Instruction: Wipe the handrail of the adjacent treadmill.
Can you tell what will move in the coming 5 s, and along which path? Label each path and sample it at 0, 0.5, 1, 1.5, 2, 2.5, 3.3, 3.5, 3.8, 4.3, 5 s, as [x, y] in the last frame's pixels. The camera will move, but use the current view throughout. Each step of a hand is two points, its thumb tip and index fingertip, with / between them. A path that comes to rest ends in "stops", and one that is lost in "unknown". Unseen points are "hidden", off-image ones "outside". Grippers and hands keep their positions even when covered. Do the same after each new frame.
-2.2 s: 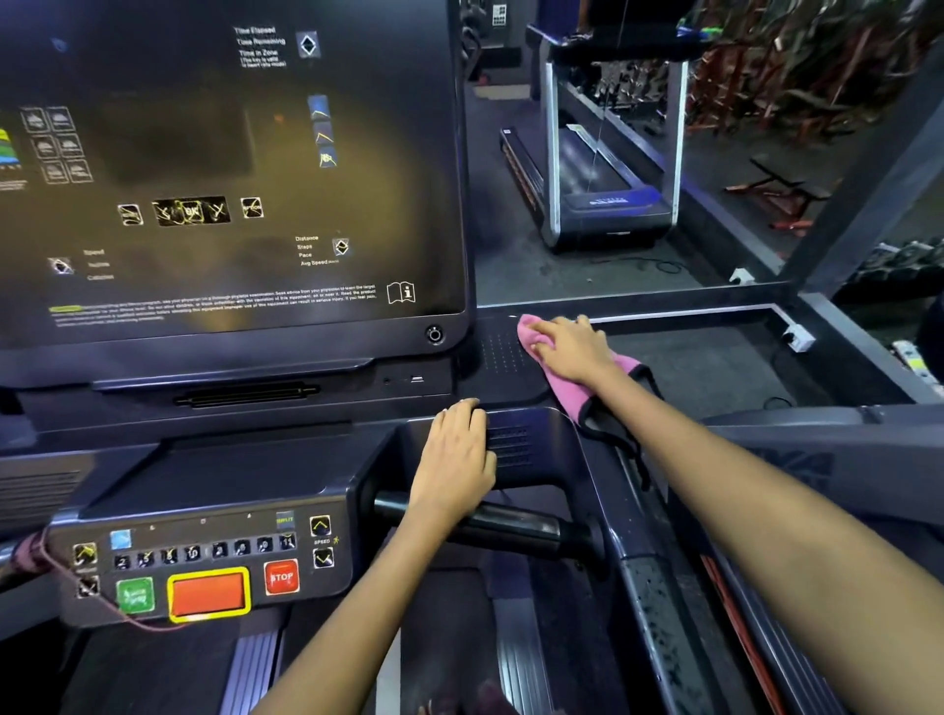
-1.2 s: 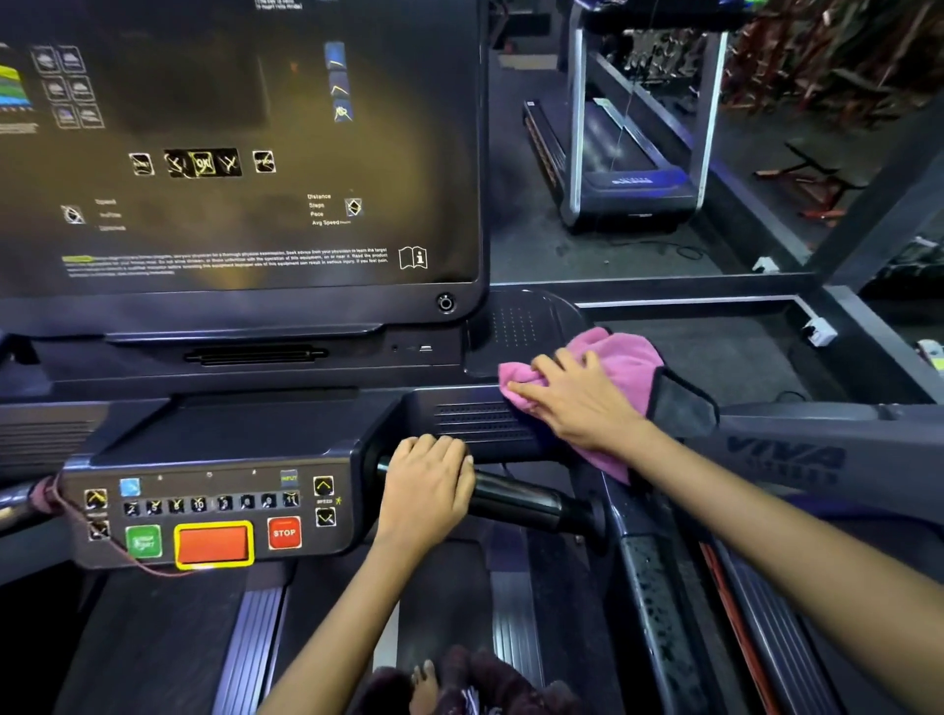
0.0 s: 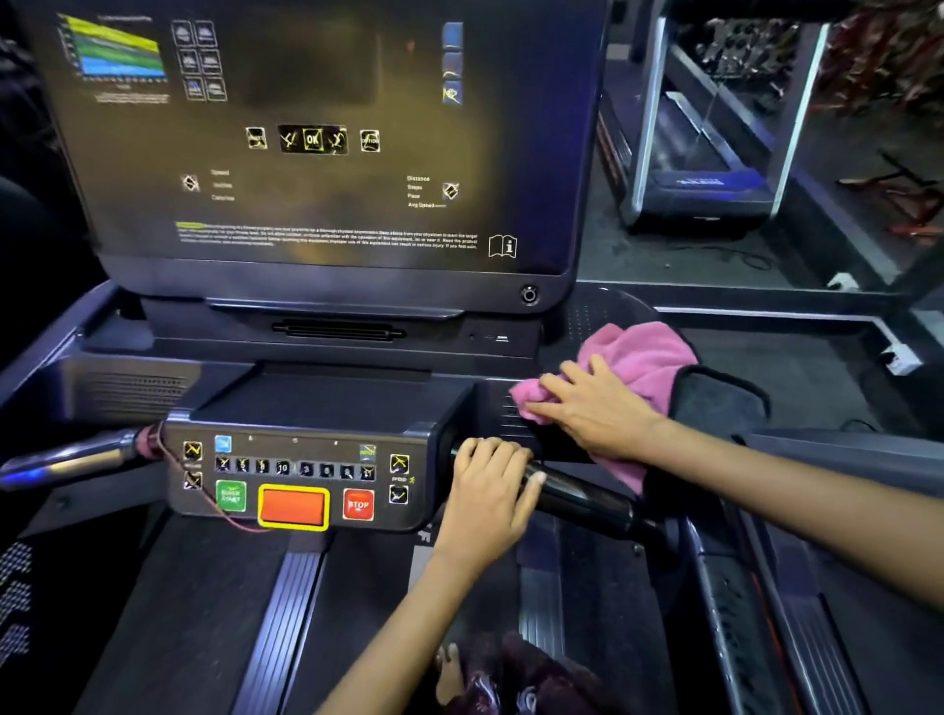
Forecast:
pink and grey cleaning cloth: [631, 386] [673, 398] [660, 396] [618, 392] [583, 386] [598, 377] [702, 397] [687, 405] [700, 408] [705, 405] [715, 426]
left hand: [539, 468]/[528, 460] [539, 468]/[526, 459] [538, 469]/[525, 460] [538, 470]/[525, 460] [535, 473]/[518, 448] [517, 519]/[498, 450] [503, 509]/[496, 448] [505, 509]/[496, 448] [504, 508]/[497, 448] [505, 508]/[498, 448] [523, 491]/[507, 459]
right hand: [576, 429]/[547, 413] [617, 422]/[587, 413] [634, 459]/[601, 452] [583, 451]/[551, 448] [523, 441]/[520, 442] [552, 429]/[526, 425] [636, 412]/[633, 404] [620, 463]/[613, 450] [639, 412]/[634, 404] [650, 406]/[643, 398] [660, 400]/[644, 385]

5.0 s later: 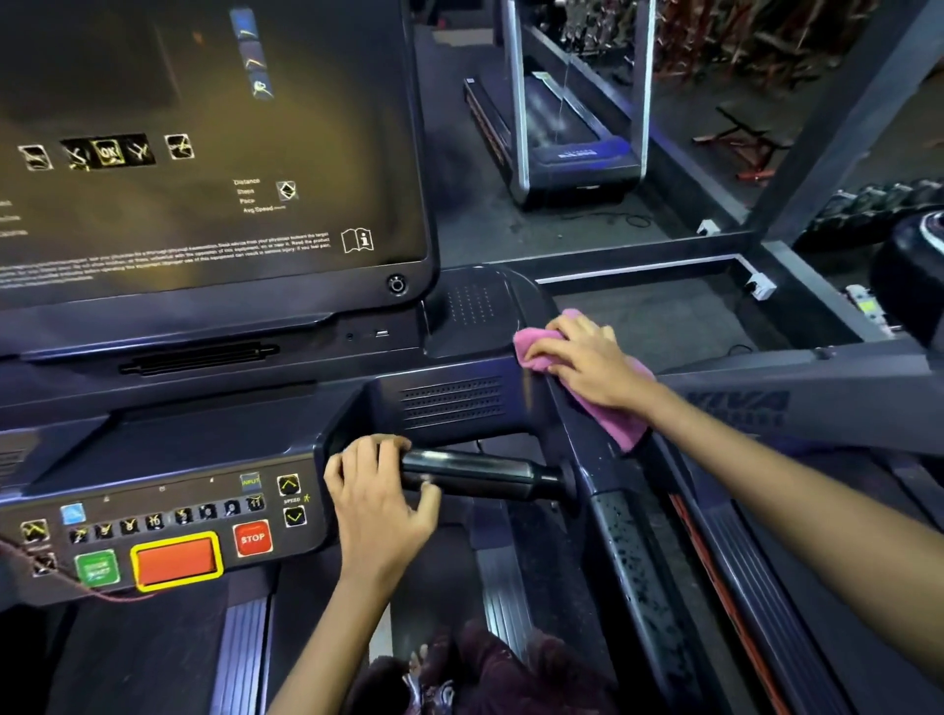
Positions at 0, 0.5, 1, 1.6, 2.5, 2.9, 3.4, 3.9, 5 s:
pink and grey cleaning cloth: [593, 376] [587, 375] [617, 427] [617, 423] [601, 438] [489, 442] [477, 455] [498, 462] [507, 563]
left hand: [424, 480]/[405, 453] [453, 432]/[427, 446] [455, 432]/[427, 457] [459, 436]/[427, 472] [367, 439]/[364, 438] [340, 439]/[353, 428] [336, 433]/[352, 425] [343, 425]/[349, 434] [358, 443]/[363, 453]
right hand: [543, 363]/[528, 351] [542, 351]/[542, 332] [572, 408]/[562, 374] [561, 395]/[545, 373] [510, 458]/[486, 437] [394, 458]/[380, 439] [376, 490]/[364, 479] [399, 483]/[384, 461] [513, 483]/[532, 456]

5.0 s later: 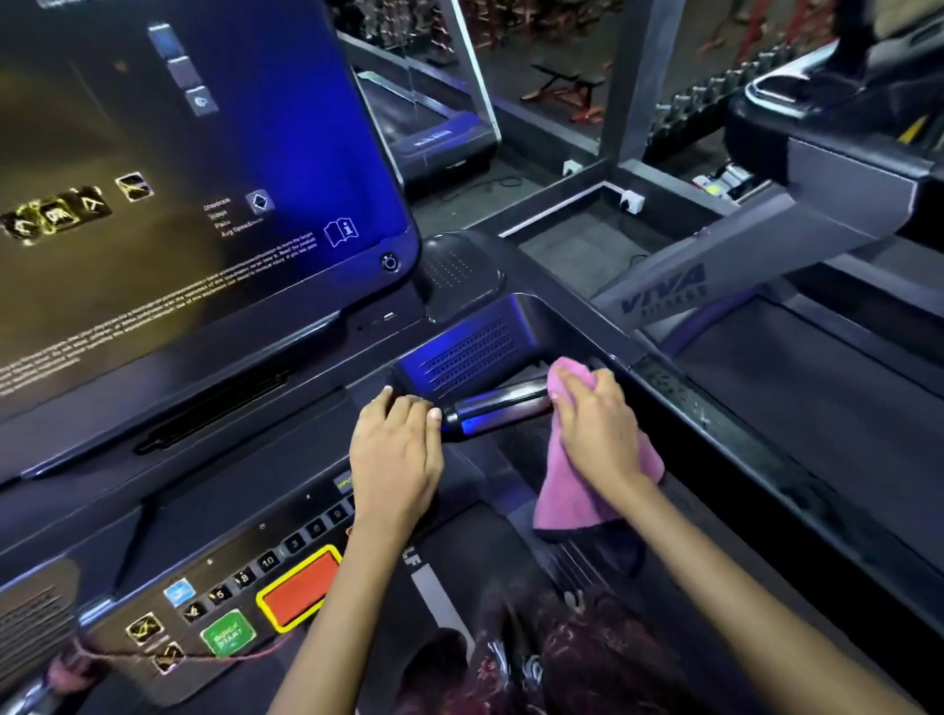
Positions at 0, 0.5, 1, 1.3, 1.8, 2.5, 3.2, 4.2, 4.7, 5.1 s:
pink and grey cleaning cloth: [587, 456] [580, 460] [571, 464] [563, 463] [574, 460] [497, 484] [531, 506] [474, 548] [481, 547] [487, 541]
left hand: [427, 406]/[426, 421] [420, 426]/[419, 418] [423, 430]/[420, 426] [423, 427]/[418, 425] [423, 424]/[418, 422] [423, 425]/[419, 423] [424, 426]/[420, 422] [415, 439]/[422, 409] stops
right hand: [564, 389]/[566, 364] [554, 390]/[558, 364] [554, 414]/[560, 388] [582, 409]/[592, 379] [588, 410]/[594, 378] [561, 426]/[530, 423] [512, 464]/[515, 464] [454, 480]/[454, 475] [473, 500]/[457, 501] [475, 469]/[460, 459]

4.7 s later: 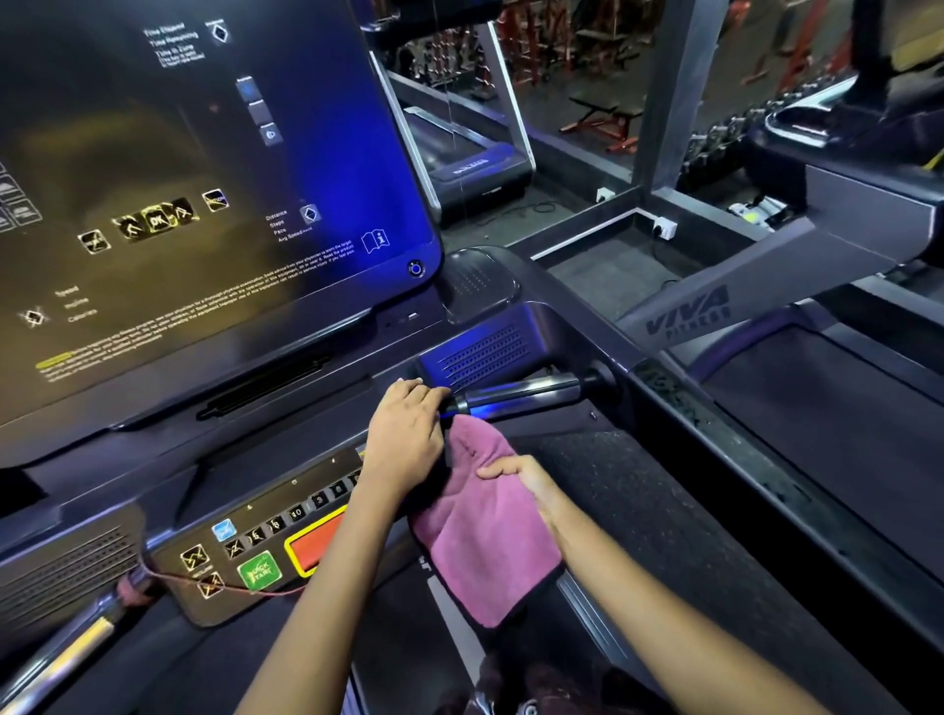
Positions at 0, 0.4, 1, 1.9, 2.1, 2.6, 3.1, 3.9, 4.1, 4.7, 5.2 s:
pink and grey cleaning cloth: [482, 523] [488, 518] [505, 510] [612, 434] [561, 451] [586, 456] [614, 477] [718, 442] [764, 484] [766, 478] [764, 475]
left hand: [434, 416]/[439, 403] [430, 418]/[437, 405] [435, 418]/[438, 408] [438, 416]/[437, 409] [439, 417]/[438, 409] [471, 390]/[449, 401] [530, 398]/[502, 407] [567, 370]/[551, 329] [608, 401]/[634, 340] [596, 402]/[617, 340] [598, 402]/[616, 340]
right hand: [478, 482]/[462, 480] [481, 454]/[467, 442] [503, 454]/[495, 444] [561, 428]/[559, 384] [491, 418]/[496, 386] [525, 437]/[533, 374] [602, 422]/[578, 372] [635, 374]/[638, 367] [645, 422]/[680, 397] [657, 410]/[658, 371] [651, 420]/[672, 381]

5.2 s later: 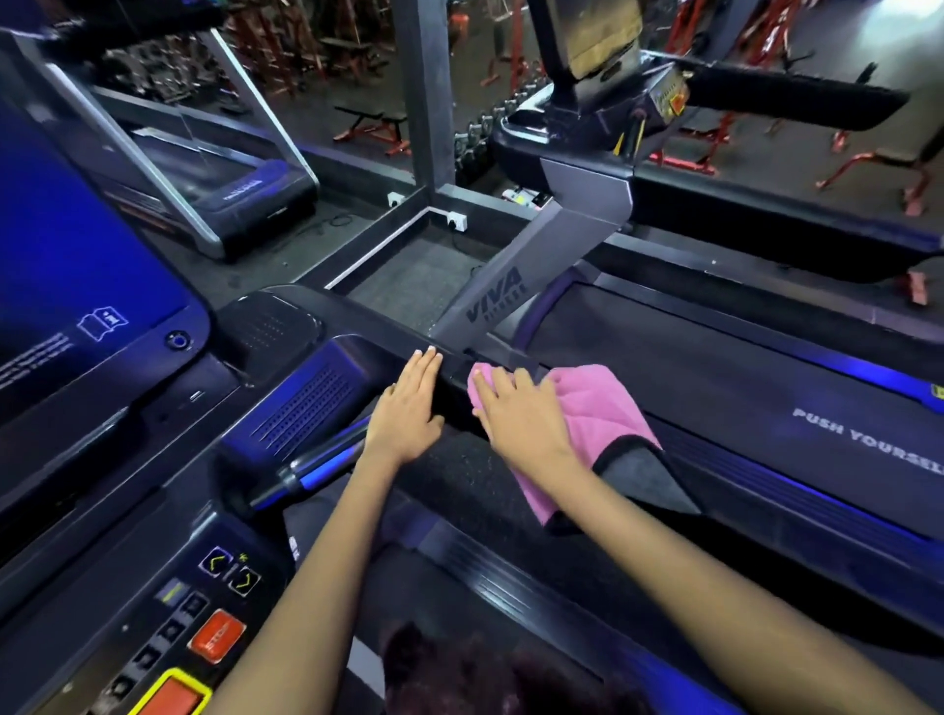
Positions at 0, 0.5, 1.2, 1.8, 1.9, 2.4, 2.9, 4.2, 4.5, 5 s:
pink and grey cleaning cloth: [580, 432] [553, 441] [557, 460] [599, 494] [589, 487] [611, 501] [644, 527] [666, 578] [702, 587] [727, 603]
left hand: [435, 416]/[432, 352] [443, 372]/[436, 358] [471, 343]/[468, 338] [506, 372]/[484, 390] [504, 367]/[487, 386] [522, 394]/[506, 373] [518, 396]/[513, 387] [588, 465]/[584, 397] [627, 507]/[624, 415] [631, 533]/[667, 443]
right hand: [483, 418]/[489, 376] [464, 392]/[478, 367] [493, 396]/[514, 380] [560, 431]/[588, 423] [530, 411]/[567, 408] [584, 419]/[605, 416] [633, 442]/[657, 436] [650, 501]/[675, 468] [696, 497]/[727, 485] [717, 511]/[745, 494]

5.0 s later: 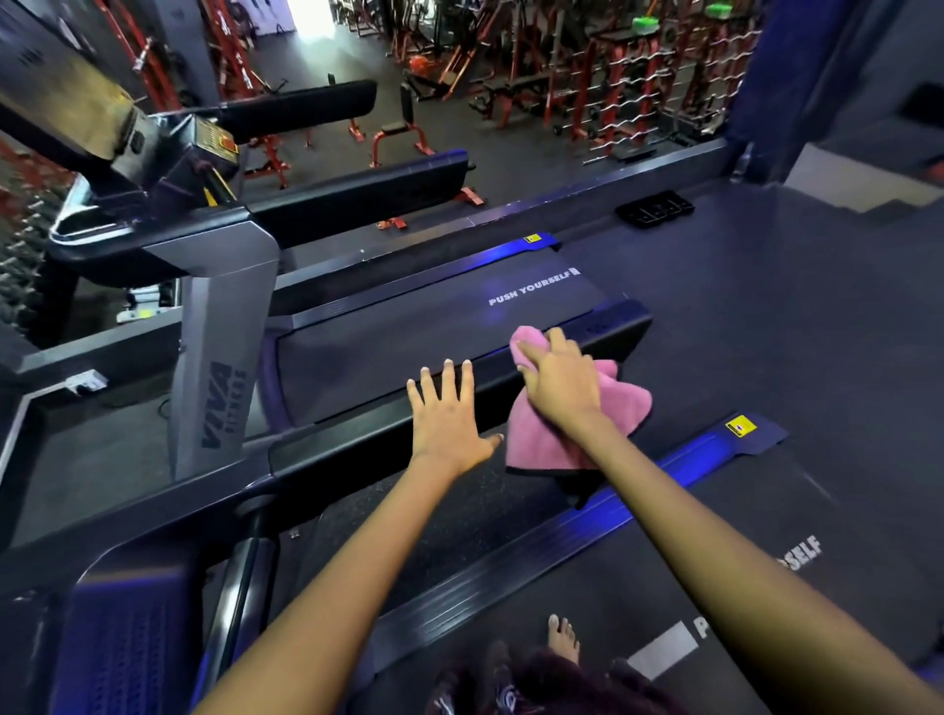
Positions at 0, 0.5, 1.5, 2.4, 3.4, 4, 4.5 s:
pink and grey cleaning cloth: [572, 405] [580, 408] [655, 383] [653, 360] [647, 364] [571, 400] [470, 448]
left hand: [501, 429]/[464, 356] [517, 401]/[493, 341] [532, 350]/[495, 377] [530, 351]/[494, 372] [527, 351]/[491, 364] [430, 422]/[415, 374] [327, 482]/[316, 412]
right hand: [523, 365]/[524, 343] [540, 369]/[533, 344] [608, 344]/[603, 328] [613, 336]/[595, 320] [610, 320]/[607, 304] [532, 353]/[533, 335] [433, 415]/[418, 383]

